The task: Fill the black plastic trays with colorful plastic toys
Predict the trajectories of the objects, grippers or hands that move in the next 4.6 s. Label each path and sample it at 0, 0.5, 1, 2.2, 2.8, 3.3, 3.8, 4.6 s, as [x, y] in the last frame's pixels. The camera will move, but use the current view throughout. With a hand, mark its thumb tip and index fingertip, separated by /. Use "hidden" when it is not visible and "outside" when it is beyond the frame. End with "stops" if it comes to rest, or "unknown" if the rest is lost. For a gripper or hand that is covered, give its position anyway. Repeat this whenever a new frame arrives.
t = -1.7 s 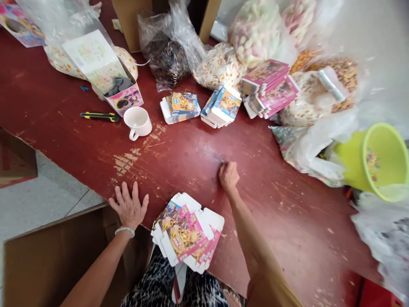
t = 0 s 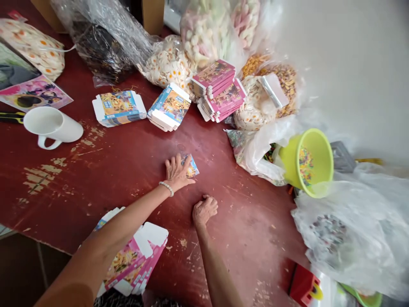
stack of flat blue cartons: [104, 222] [92, 230] [95, 227] [102, 228] [103, 227] [89, 261] [64, 298] [116, 273]
stack of flat pink cartons: [131, 259] [121, 255] [123, 246] [140, 257] [141, 257] [135, 260] [129, 264] [137, 276]
left hand: [191, 182]/[187, 156] [115, 233]/[87, 216] [121, 267]/[79, 244] [104, 242]/[80, 221] [105, 245]/[91, 230] [94, 273]/[79, 255] outside/[67, 280] unknown
right hand: [202, 202]/[201, 197] [195, 202]/[195, 195] [194, 202]/[193, 197] [176, 240]/[181, 228] [156, 259]/[149, 250] [153, 258]/[149, 242] [145, 258]/[132, 249] [167, 267]/[170, 246]

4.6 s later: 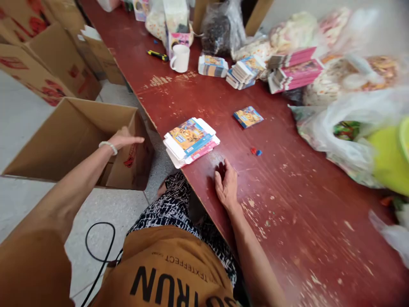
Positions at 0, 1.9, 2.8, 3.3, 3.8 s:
large open cardboard box: [86, 143] [124, 147] [121, 152] [121, 149] [113, 155]
right hand: [219, 173]/[226, 160] [257, 157]/[259, 153] unknown

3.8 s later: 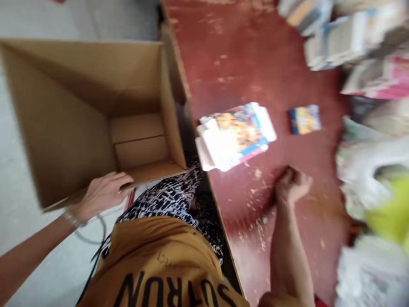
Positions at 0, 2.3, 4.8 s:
large open cardboard box: [102, 115] hidden [262, 244]
left hand: [132, 183]/[133, 181] [287, 190]/[296, 171] [337, 295]/[311, 264]
right hand: [289, 172]/[286, 168] [296, 211]/[288, 207] unknown

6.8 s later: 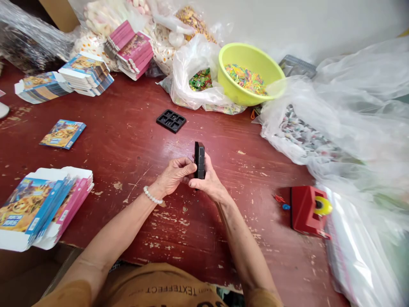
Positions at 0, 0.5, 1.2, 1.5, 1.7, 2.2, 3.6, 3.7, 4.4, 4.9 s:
stack of black plastic trays: [199, 160] [194, 163] [222, 172] [226, 182] [226, 182] [226, 182] [226, 182] [226, 182] [218, 171] [218, 179]
black plastic tray: hidden hidden [189, 166] [194, 167] [185, 154] [191, 128] [193, 124] stops
black plastic tray: hidden hidden hidden hidden [229, 151] [213, 136] [215, 130] stops
left hand: [199, 166]/[189, 172] [191, 175]/[188, 171] [190, 166]/[181, 167] [199, 181]/[191, 181] [180, 160]/[170, 162] [190, 133]/[186, 136] [193, 133]/[193, 121] [194, 134]/[193, 121] [222, 189]/[212, 192] [218, 190]/[213, 191]
right hand: [186, 184]/[195, 148] [174, 189]/[194, 147] [207, 181]/[226, 159] [184, 191]/[195, 148] [210, 163]/[219, 140] [208, 150]/[215, 121] [211, 143]/[220, 126] [207, 160]/[220, 138] [203, 185]/[230, 154] [199, 201]/[227, 157]

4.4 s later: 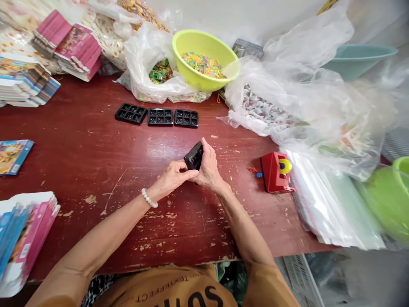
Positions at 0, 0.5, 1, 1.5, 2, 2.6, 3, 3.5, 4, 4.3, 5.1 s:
stack of black plastic trays: [194, 157] [195, 165] [192, 166] [225, 161] [238, 175] [218, 165] [204, 168] [215, 144] [233, 180] stops
black plastic tray: hidden hidden hidden [180, 159] [214, 121] [210, 119] stops
black plastic tray: hidden hidden hidden hidden hidden hidden hidden hidden [191, 155] [175, 160] [85, 102]
black plastic tray: hidden hidden hidden hidden hidden hidden [224, 170] [241, 171] [196, 157] [179, 163] [153, 153]
left hand: [198, 172]/[190, 178] [193, 174]/[189, 176] [188, 177]/[187, 176] [178, 161]/[169, 163] [219, 125]/[213, 127] unknown
right hand: [182, 174]/[201, 138] [177, 189]/[199, 142] [172, 191]/[197, 139] [211, 163]/[226, 138] [225, 172]/[241, 150] [201, 179]/[223, 145] [215, 173]/[223, 145] [225, 179]/[242, 152] [182, 176]/[197, 137] [166, 189]/[181, 142] [161, 172]/[156, 139]

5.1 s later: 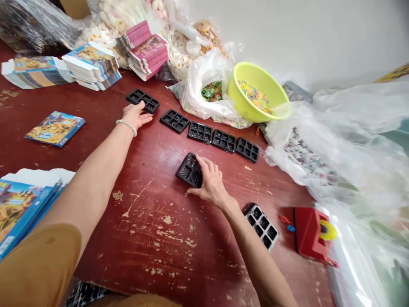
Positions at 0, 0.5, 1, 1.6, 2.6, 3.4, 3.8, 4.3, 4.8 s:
stack of black plastic trays: [261, 226] [261, 226] [261, 226] [225, 199] [225, 183] [191, 190] [192, 205] [230, 182] [204, 192]
black plastic tray: [142, 101] [152, 109] stops
black plastic tray: [190, 171] [150, 139] [143, 126] [139, 126] stops
black plastic tray: hidden hidden hidden hidden [170, 155] [167, 135] stops
black plastic tray: hidden hidden hidden hidden hidden hidden [185, 195] [193, 152] [194, 153]
left hand: [145, 101]/[142, 103] [141, 104]/[137, 111] [141, 104]/[141, 104] [167, 133]/[165, 131] [171, 154]/[166, 158] [189, 208]/[180, 210] [191, 206]/[182, 208] [192, 156]/[188, 159] [204, 209]/[194, 212]
right hand: [188, 190]/[194, 156] [151, 156]/[155, 127] [167, 154]/[179, 131] [211, 204]/[234, 184] [210, 186]/[226, 164] [175, 201]/[203, 167] [190, 212]/[198, 167] [211, 189]/[238, 161] [181, 211]/[211, 171]

